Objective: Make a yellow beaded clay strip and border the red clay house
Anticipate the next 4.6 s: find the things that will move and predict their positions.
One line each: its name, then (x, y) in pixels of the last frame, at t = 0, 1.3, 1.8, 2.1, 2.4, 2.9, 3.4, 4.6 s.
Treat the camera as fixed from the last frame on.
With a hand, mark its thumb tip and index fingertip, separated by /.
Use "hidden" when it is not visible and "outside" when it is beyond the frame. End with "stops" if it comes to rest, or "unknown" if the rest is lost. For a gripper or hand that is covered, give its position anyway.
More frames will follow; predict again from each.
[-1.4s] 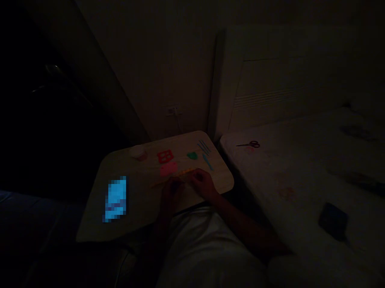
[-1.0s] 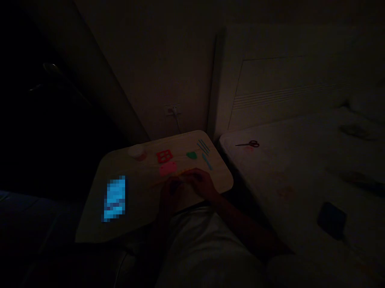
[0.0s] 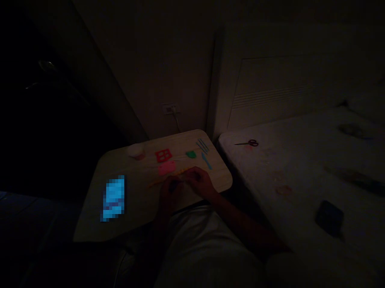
right hand: (185, 179)/(187, 176) (186, 178)/(188, 176) (189, 173)/(189, 179) (187, 175)/(186, 175) (186, 178)/(186, 178) (186, 175)/(186, 183) (185, 179)/(185, 176) (181, 183)/(178, 180)

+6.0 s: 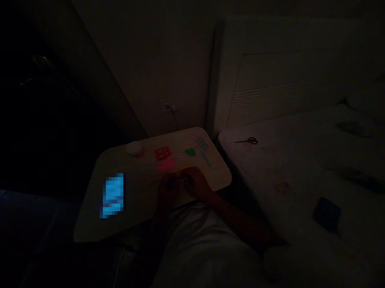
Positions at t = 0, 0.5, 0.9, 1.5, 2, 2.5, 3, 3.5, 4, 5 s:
right hand: (187, 182)/(180, 176) (185, 181)/(180, 174) (178, 186)/(178, 176) (178, 184)/(179, 181) (178, 184)/(178, 182) (194, 166)/(192, 169) (181, 178)/(179, 176) (178, 188)/(178, 179) (195, 166)/(192, 166) (184, 175)/(184, 169)

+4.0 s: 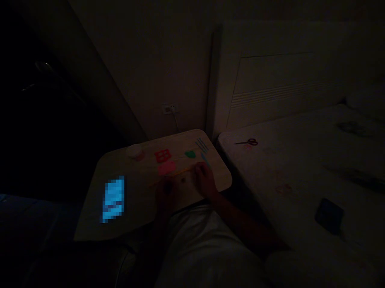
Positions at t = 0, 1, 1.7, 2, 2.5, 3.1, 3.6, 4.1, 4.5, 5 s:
right hand: (196, 168)/(193, 169) (185, 178)/(185, 172) (188, 173)/(189, 182) (187, 175)/(182, 173) (185, 178)/(187, 175) (186, 175)/(184, 176) (187, 176)/(180, 176) (182, 182)/(179, 180) (181, 186)/(184, 183) (184, 177)/(181, 183)

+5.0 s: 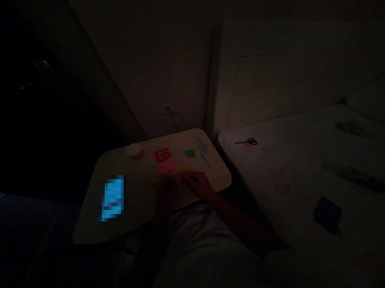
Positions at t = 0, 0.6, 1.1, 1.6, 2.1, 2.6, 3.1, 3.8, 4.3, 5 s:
right hand: (184, 177)/(180, 182) (187, 176)/(180, 172) (183, 177)/(181, 179) (182, 179)/(179, 180) (183, 179)/(178, 176) (180, 182)/(181, 182) (185, 175)/(178, 177) (182, 179)/(178, 177) (181, 182)/(178, 178) (182, 179)/(182, 183)

